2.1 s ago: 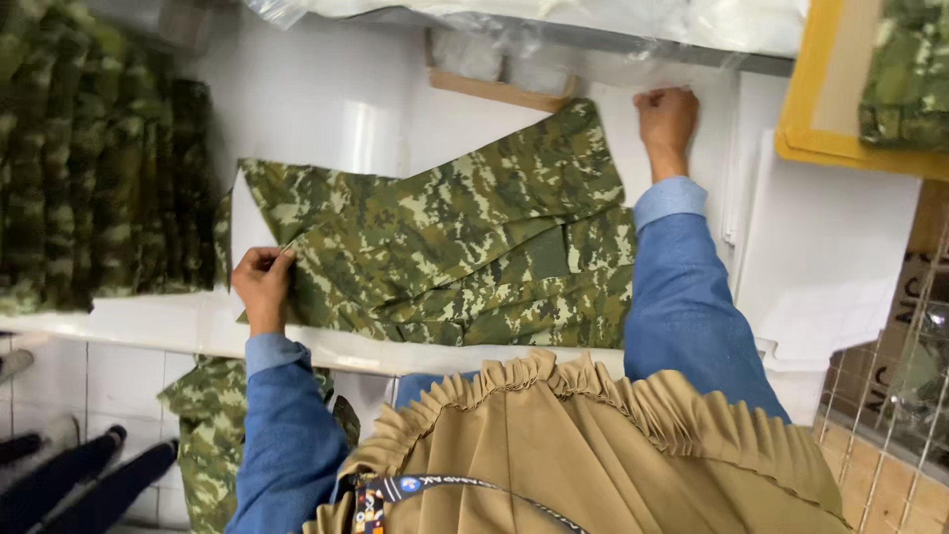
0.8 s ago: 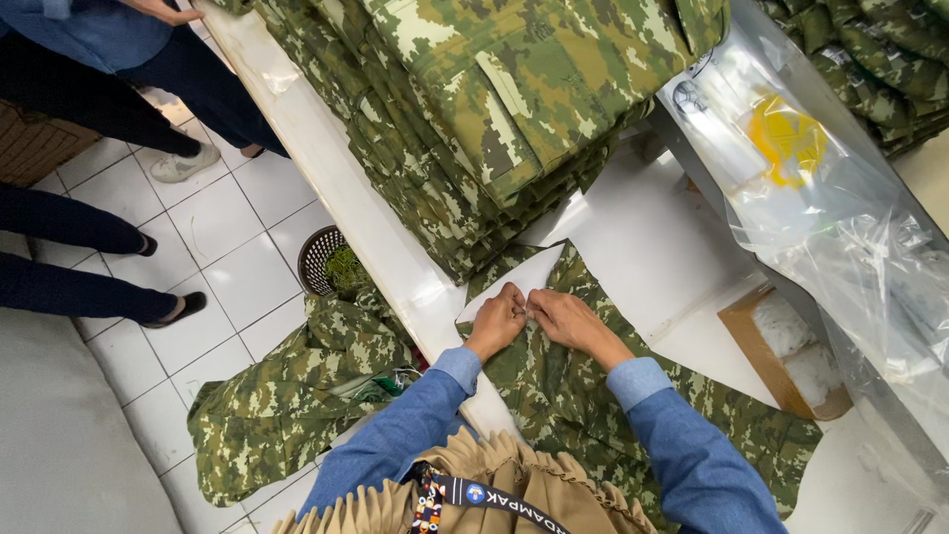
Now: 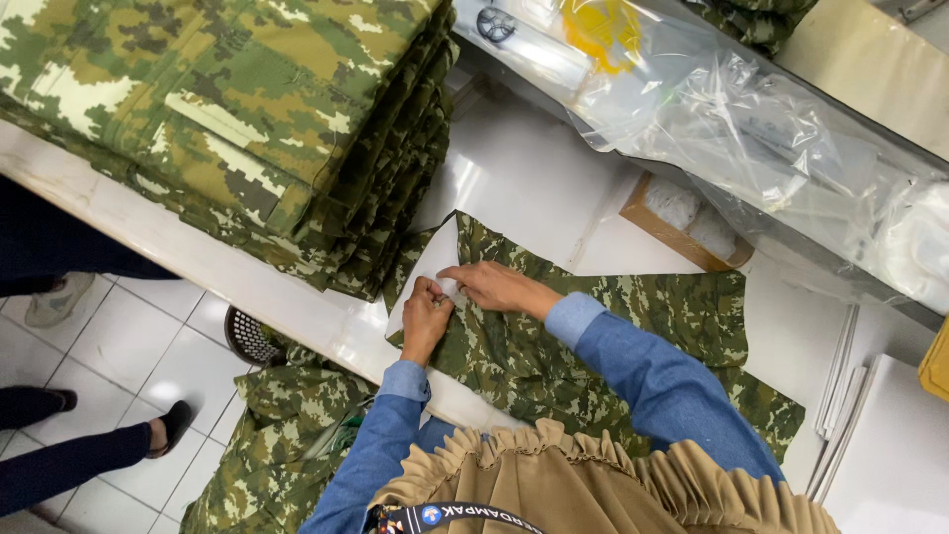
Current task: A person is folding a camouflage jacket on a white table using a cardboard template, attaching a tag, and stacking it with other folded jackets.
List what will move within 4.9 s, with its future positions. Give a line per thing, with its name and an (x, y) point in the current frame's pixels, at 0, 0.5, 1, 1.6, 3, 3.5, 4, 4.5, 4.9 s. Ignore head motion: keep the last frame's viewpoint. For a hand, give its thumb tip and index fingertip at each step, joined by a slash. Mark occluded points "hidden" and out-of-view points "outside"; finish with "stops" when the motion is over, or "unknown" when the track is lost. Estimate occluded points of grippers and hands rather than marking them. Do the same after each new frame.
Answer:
camouflage jacket: (593, 349) (605, 344) (603, 359) (618, 363) (611, 358) (614, 363) (596, 347) (617, 364) (613, 363)
left hand: (448, 306)/(439, 299) (451, 303)/(441, 297) (548, 366)/(540, 331) (551, 365)/(565, 325) (573, 367)/(563, 358) (564, 319)/(533, 310) (556, 363)/(549, 330) (640, 478)/(633, 438) (631, 468)/(636, 450)
right hand: (462, 297)/(452, 297) (455, 334)/(453, 301) (716, 358)/(756, 354) (724, 349)/(745, 334) (770, 474)/(773, 462) (737, 444)/(736, 452) (713, 431)/(721, 441) (666, 398)/(674, 378) (679, 363)/(683, 361)

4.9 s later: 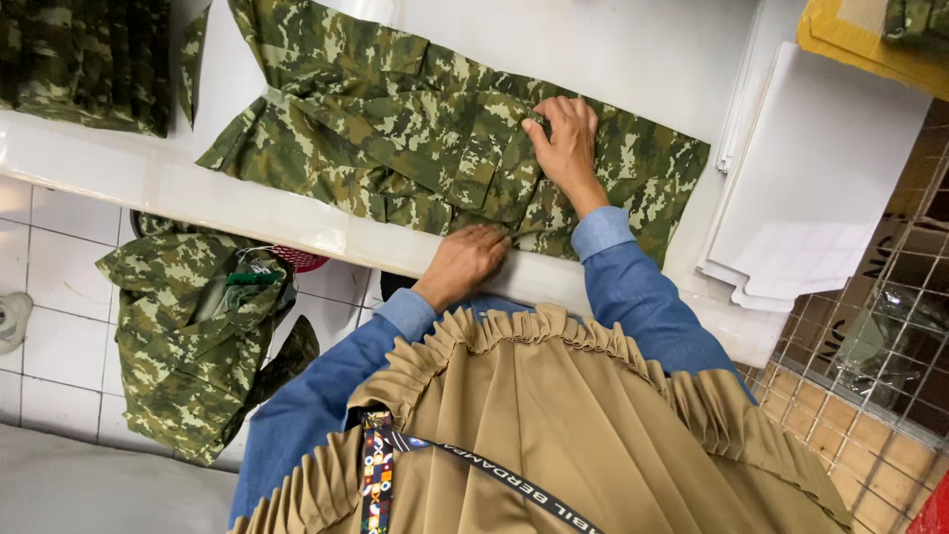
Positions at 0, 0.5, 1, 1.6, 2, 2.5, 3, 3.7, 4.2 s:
camouflage jacket: (460, 145) (477, 153) (462, 158) (304, 83) (319, 110) (401, 75) (433, 140) (427, 122) (433, 128)
left hand: (505, 255)/(510, 237) (470, 211)/(480, 171) (467, 215)/(481, 178) (408, 158)/(402, 140) (400, 212)/(409, 221) (371, 225)/(368, 214) (368, 230)/(360, 241) (364, 71)/(355, 84) (380, 118)/(351, 85)
right hand: (526, 123)/(537, 122) (519, 189)/(529, 148) (638, 221)/(675, 234) (128, 76)/(175, 68) (382, 13)/(373, 10) (505, 136)/(508, 168) (524, 197)/(522, 212) (489, 53)/(506, 35) (396, 114)/(404, 51)

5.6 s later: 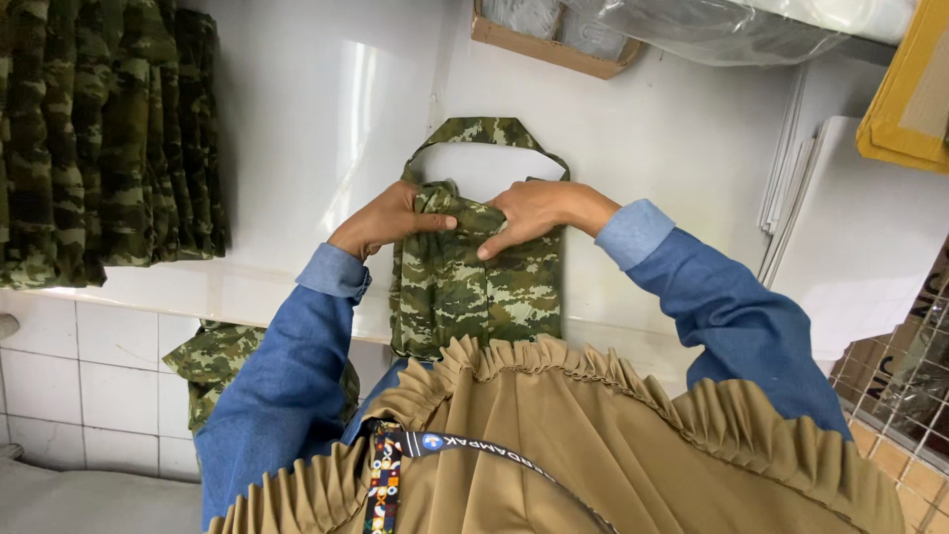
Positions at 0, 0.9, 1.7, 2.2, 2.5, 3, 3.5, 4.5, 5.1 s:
white cardboard template: (483, 165) (483, 165) (514, 174) (508, 186) (513, 186) (516, 189) (524, 184) (510, 190) (445, 223)
left hand: (463, 229)/(447, 227) (445, 181)/(424, 198) (396, 172)/(403, 192) (391, 188)/(402, 187) (401, 172)/(408, 171) (392, 190)/(401, 193) (387, 179)/(391, 179) (419, 217)/(409, 188) (404, 186)/(400, 196)
right hand: (477, 269)/(494, 243) (460, 197)/(503, 201) (416, 197)/(434, 190) (418, 169)/(414, 165) (415, 171)/(413, 167) (409, 179)/(412, 177) (406, 178)/(413, 178) (415, 183)/(421, 188) (479, 82)/(475, 87)

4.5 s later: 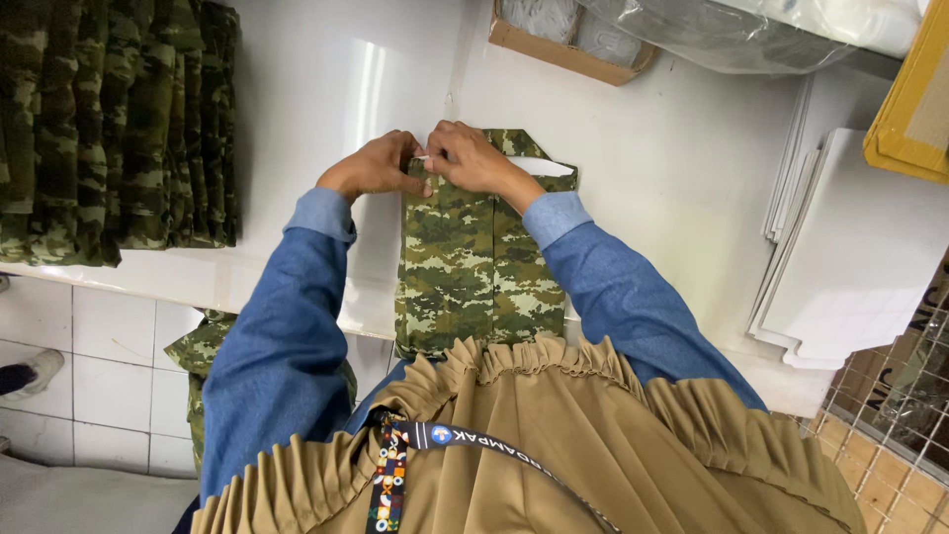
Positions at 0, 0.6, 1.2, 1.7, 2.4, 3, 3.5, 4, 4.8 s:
white cardboard template: (534, 166) (472, 192) stops
left hand: (431, 203)/(420, 175) (416, 173)/(411, 183) (411, 164)/(413, 174) (417, 161)/(411, 174) (409, 164)/(410, 175) (415, 166)/(416, 173) stops
right hand: (428, 169)/(433, 174) (497, 68)/(493, 72) (528, 7)/(532, 27) (401, 162)/(405, 167) (397, 150)/(404, 158) (414, 164)/(421, 168) (434, 182)/(412, 158) (413, 167)/(417, 164) (414, 149)/(415, 150)

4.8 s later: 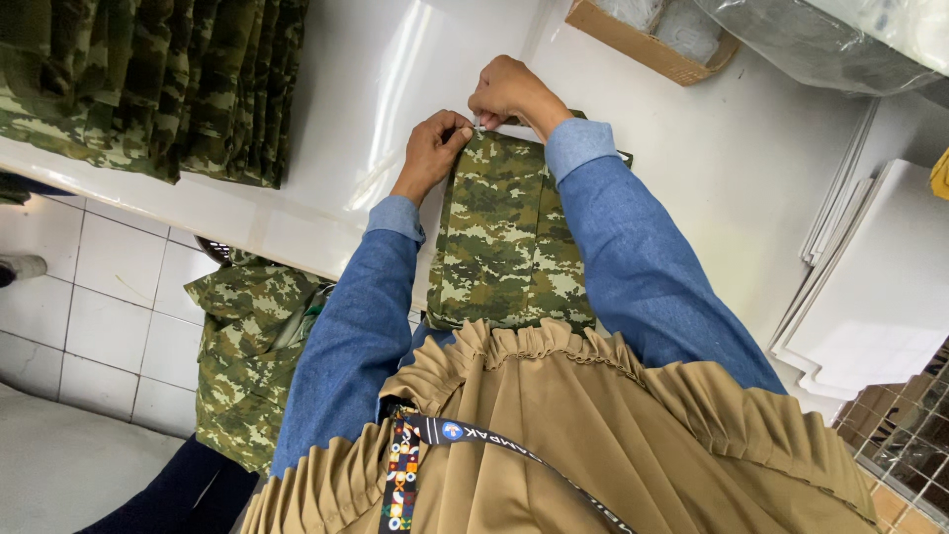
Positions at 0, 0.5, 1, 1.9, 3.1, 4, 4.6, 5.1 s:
white cardboard template: (519, 132) (519, 132) (550, 134) (569, 144) (479, 137) stops
small clear plastic clip: (479, 125) (474, 130) (461, 138) (439, 153) stops
small clear plastic clip: hidden hidden hidden hidden (586, 142) (601, 116) (585, 140) (577, 149)
left hand: (476, 132)/(476, 134) (477, 125)/(471, 136) (489, 126)/(489, 114) (567, 178)/(572, 146) (576, 172)/(574, 153) (582, 156)/(573, 152) (586, 153)/(576, 152) (591, 145)/(575, 148)
right hand: (475, 117)/(476, 118) (477, 115)/(470, 130) (569, 152)/(580, 124) (589, 173)/(596, 164) (593, 146)/(594, 133) (604, 108)/(611, 115) (585, 129)/(581, 129) (579, 144)/(586, 154)

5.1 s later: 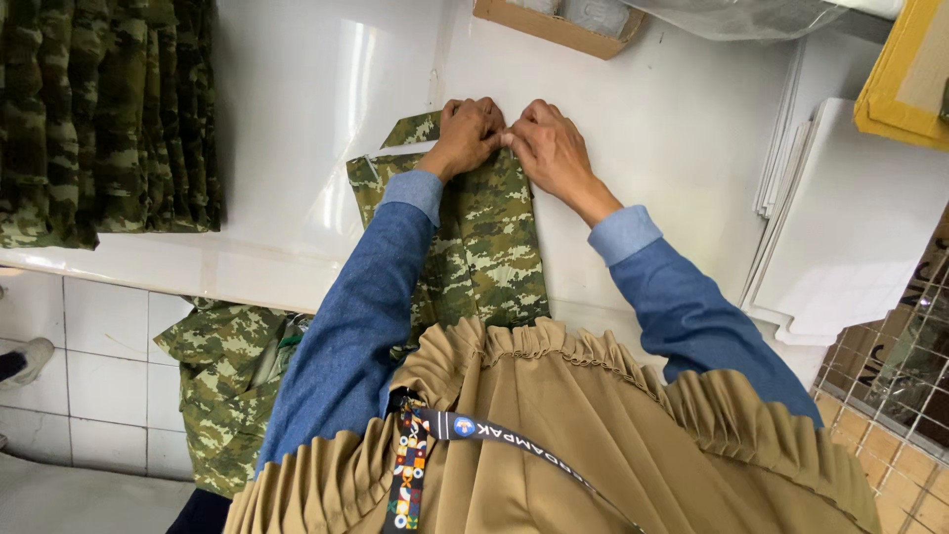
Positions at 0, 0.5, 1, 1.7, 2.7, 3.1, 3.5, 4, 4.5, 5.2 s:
camouflage jacket: (460, 225) (456, 227) (426, 189) (425, 174) (441, 191) (442, 193) (437, 188) (441, 191) (432, 215) (468, 205)
white cardboard template: (406, 148) (428, 130) hidden hidden hidden hidden hidden hidden hidden hidden
small clear plastic clip: (506, 139) (495, 122) hidden hidden hidden hidden hidden hidden hidden hidden
green hang tag: hidden hidden (414, 47) (402, 43) (442, 71) (447, 80) (435, 113) (446, 112) (443, 144) (459, 132)
left hand: (521, 132)/(507, 138) (413, 296)/(388, 286) (403, 350)/(415, 342) (389, 22)/outside (421, 72)/(436, 63) (444, 59)/(472, 20) (444, 147)/(428, 154) (459, 165)/(465, 147) (441, 189)/(432, 148) (393, 228)/(402, 241)
right hand: (506, 135)/(516, 143) (508, 230)/(510, 193) (418, 281)/(409, 252) (415, 67)/(398, 15) (431, 89)/(447, 28) (444, 86)/(434, 60) (469, 193)/(486, 201) (476, 189)/(471, 198) (460, 174)/(477, 139) (534, 211)/(577, 216)

